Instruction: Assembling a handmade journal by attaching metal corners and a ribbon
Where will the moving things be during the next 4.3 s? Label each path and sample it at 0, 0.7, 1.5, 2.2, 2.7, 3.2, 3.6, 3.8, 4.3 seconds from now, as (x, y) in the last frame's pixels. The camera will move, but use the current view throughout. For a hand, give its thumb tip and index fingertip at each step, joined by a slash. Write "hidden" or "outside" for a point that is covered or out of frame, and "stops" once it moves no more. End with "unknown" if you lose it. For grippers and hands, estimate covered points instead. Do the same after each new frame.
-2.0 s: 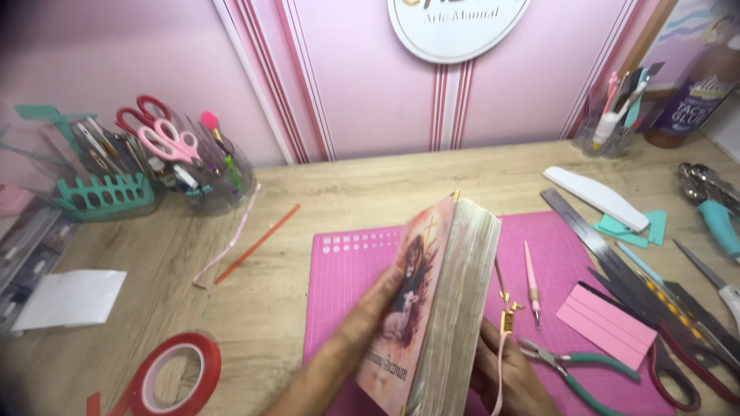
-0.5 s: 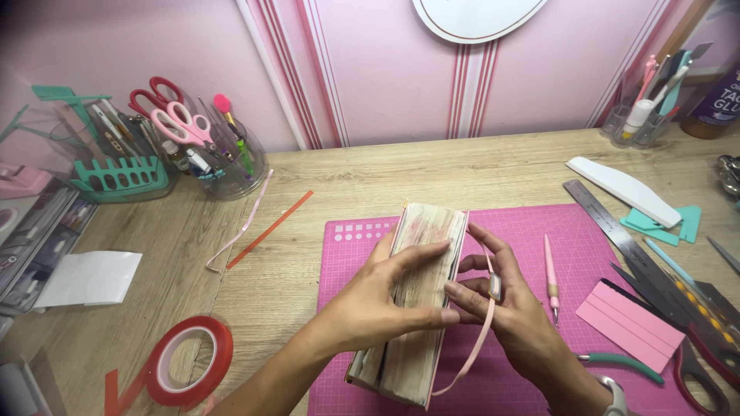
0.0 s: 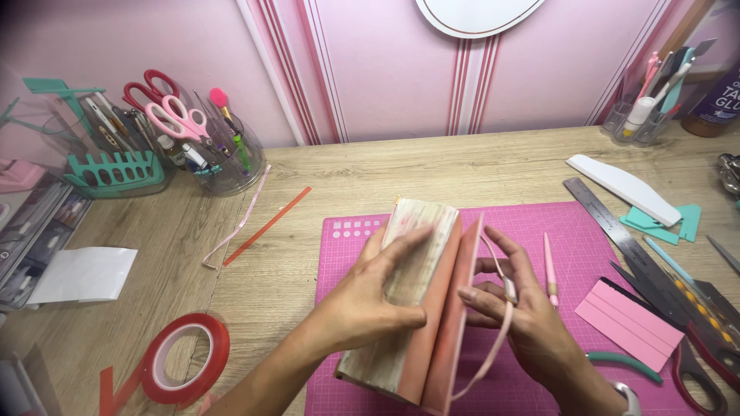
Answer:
handmade journal with pink floral cover: (414, 306) (406, 307) (400, 297) (396, 282) (405, 287) (400, 280) (399, 284) (402, 285) (399, 279)
left hand: (418, 320)/(429, 229) (361, 244)/(378, 190) (431, 218)/(417, 186) (387, 233)/(363, 195) (377, 217)/(354, 206) (375, 213)/(350, 215) (415, 211)/(366, 185) (411, 208)/(373, 203) (408, 207)/(372, 202)
right hand: (466, 294)/(485, 229) (481, 376)/(480, 345) (460, 375)/(443, 362) (473, 260)/(478, 285) unknown

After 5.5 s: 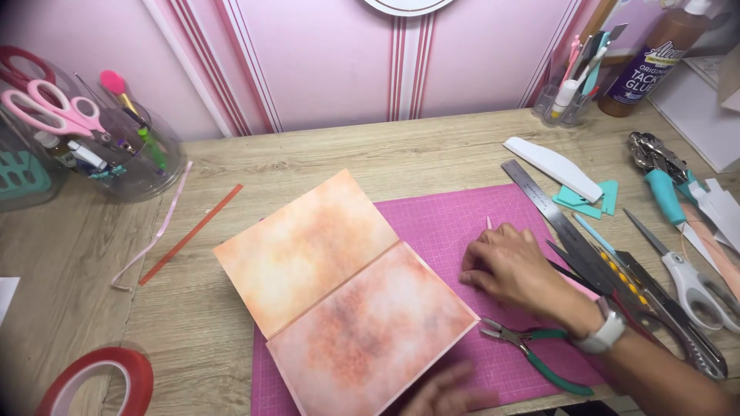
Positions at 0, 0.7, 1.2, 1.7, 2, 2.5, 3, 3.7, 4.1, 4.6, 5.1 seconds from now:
green-handled pliers: (534, 347) hidden hidden hidden (522, 344) (510, 331) (488, 307) (488, 307) (523, 339) (486, 319) (478, 313)
left hand: (443, 384)/(470, 368) (458, 333)/(482, 324) (458, 338)/(474, 328) (458, 339)/(469, 333) (465, 339)/(468, 330) (456, 338)/(463, 332) (453, 328)/(470, 324) (454, 336)/(456, 332) (454, 335)/(469, 331) (461, 333)/(468, 330) (462, 333)/(469, 330)
right hand: (461, 281)/(470, 269) (491, 332)/(482, 321) (492, 330)/(491, 320) (478, 334)/(482, 325) (532, 381)/(541, 328) (507, 344)/(489, 322) (485, 326)/(486, 320) (503, 341)/(511, 318) (554, 375)/(546, 337) (523, 365)/(522, 366) (520, 360)/(542, 366)

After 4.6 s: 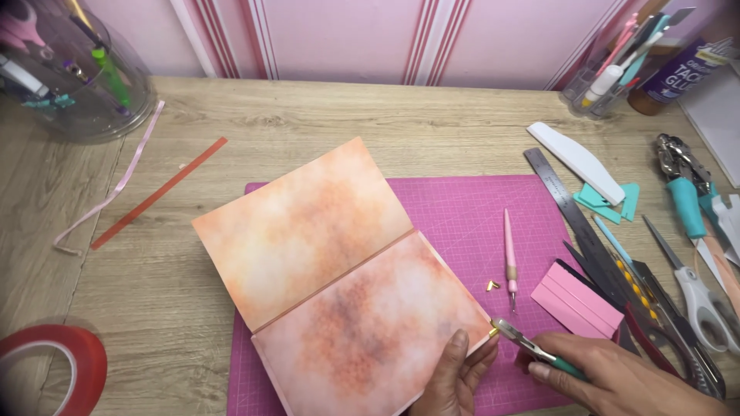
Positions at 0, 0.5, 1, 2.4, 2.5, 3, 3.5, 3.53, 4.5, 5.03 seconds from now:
green-handled pliers: (541, 352) (533, 345) (535, 342) (533, 350) (533, 348) (530, 343) (531, 341) (530, 342) (524, 351) (525, 339)
left hand: (464, 334)/(469, 329) (467, 334)/(471, 330) (465, 331)/(465, 326) (465, 333)/(456, 319) (465, 334)/(458, 321) (465, 333)/(455, 319) (462, 334)/(455, 320) (462, 334)/(455, 321) (460, 334)/(460, 318) (461, 335)/(446, 320)
right hand: (532, 376)/(526, 375) (529, 371)/(550, 378) (526, 365)/(530, 374) (524, 371)/(542, 383) (523, 369)/(540, 383) (522, 361)/(531, 374) (520, 360)/(535, 374) (519, 360)/(529, 371) (528, 374)/(535, 374) (515, 356)/(531, 367)

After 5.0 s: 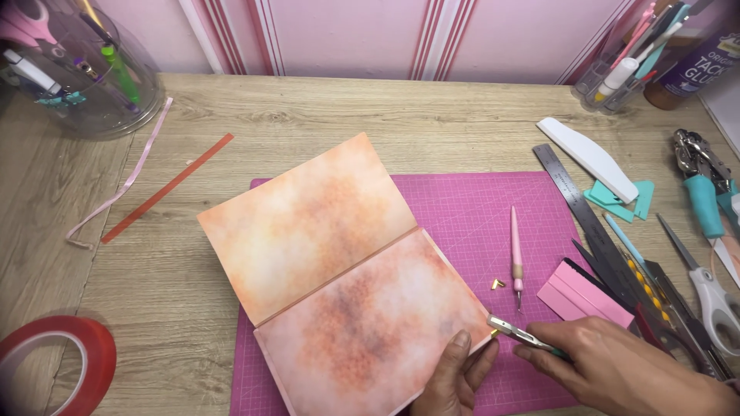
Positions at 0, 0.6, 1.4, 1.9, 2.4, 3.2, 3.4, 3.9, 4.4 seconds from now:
handmade journal with pink floral cover: (339, 277) (346, 288) (343, 242) (349, 245) (349, 248) (341, 272) stops
green-handled pliers: (530, 339) (524, 357) (598, 387) (598, 387) (521, 350) (545, 216) (521, 198) (518, 200) (513, 202)
gold metal corner protector: (494, 330) (517, 279) (420, 131) (423, 127) (448, 140) (447, 174) (446, 182) (446, 201) (442, 199)
left hand: (464, 333)/(449, 318) (448, 320)/(430, 330) (359, 168)/(374, 158) (390, 165)/(413, 120) (424, 172)/(450, 135) (421, 222)/(461, 192) (418, 217)/(462, 195) (421, 220)/(458, 207) (431, 219)/(444, 186)
right hand: (519, 355)/(536, 367) (515, 367)/(517, 323) (424, 138)/(415, 117) (437, 153)/(426, 149) (543, 354)/(533, 335) (509, 212)/(497, 204) (502, 205)/(488, 197) (476, 202)/(476, 199) (491, 199)/(448, 185)

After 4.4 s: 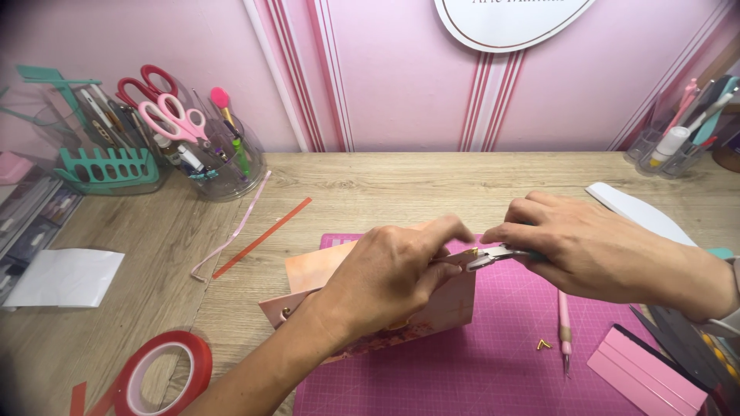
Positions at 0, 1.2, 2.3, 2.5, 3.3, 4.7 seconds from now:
handmade journal with pink floral cover: (384, 307) (384, 309) (381, 308) (382, 305) (379, 309) (364, 307)
green-handled pliers: (504, 253) (508, 251) (514, 251) (526, 247) (549, 343) (289, 304)
gold metal corner protector: (473, 253) (470, 250) (469, 246) (470, 238) (477, 251) hidden
left hand: (459, 268)/(469, 242) (457, 268)/(472, 239) (452, 257)/(472, 245) (461, 261)/(474, 234) (288, 326)/(270, 288) (221, 309)/(243, 294)
right hand: (521, 256)/(481, 242) (511, 260)/(489, 242) (511, 248)/(518, 245) (520, 249)/(504, 233) (545, 353)/(550, 340) (383, 275)/(364, 245)

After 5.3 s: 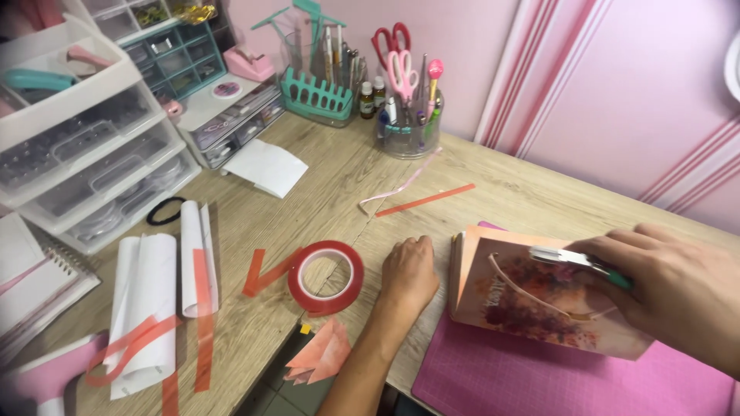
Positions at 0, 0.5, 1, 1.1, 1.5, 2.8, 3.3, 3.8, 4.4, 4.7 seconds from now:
handmade journal with pink floral cover: (543, 295) (561, 300) (566, 299) (568, 300) (567, 299) (580, 296) (635, 327) (623, 331) (632, 331) (630, 329)
green-handled pliers: (584, 262) (545, 253) (548, 248) (549, 248) (549, 247) (726, 325) outside (580, 275) (570, 276) (579, 277)
gold metal corner protector: (451, 257) (474, 246) (494, 241) (493, 242) (496, 241) (515, 230) (555, 282) (551, 290) (556, 289) (569, 289)
left hand: (425, 267)/(427, 257) (477, 258)/(473, 237) (483, 241)/(488, 224) (486, 242)/(488, 226) (488, 248)/(497, 239) (509, 265)/(506, 231) (549, 307)/(540, 276) (550, 311)/(544, 286) (554, 307)/(549, 288) (558, 303)/(553, 284)
right hand: (582, 286)/(568, 253) (546, 269)/(539, 249) (541, 261)/(551, 258) (541, 262)/(552, 257) (544, 260)/(553, 257) (672, 329)/(699, 325) outside (613, 260)/(614, 261) (606, 228)/(630, 245) (615, 234)/(637, 247)

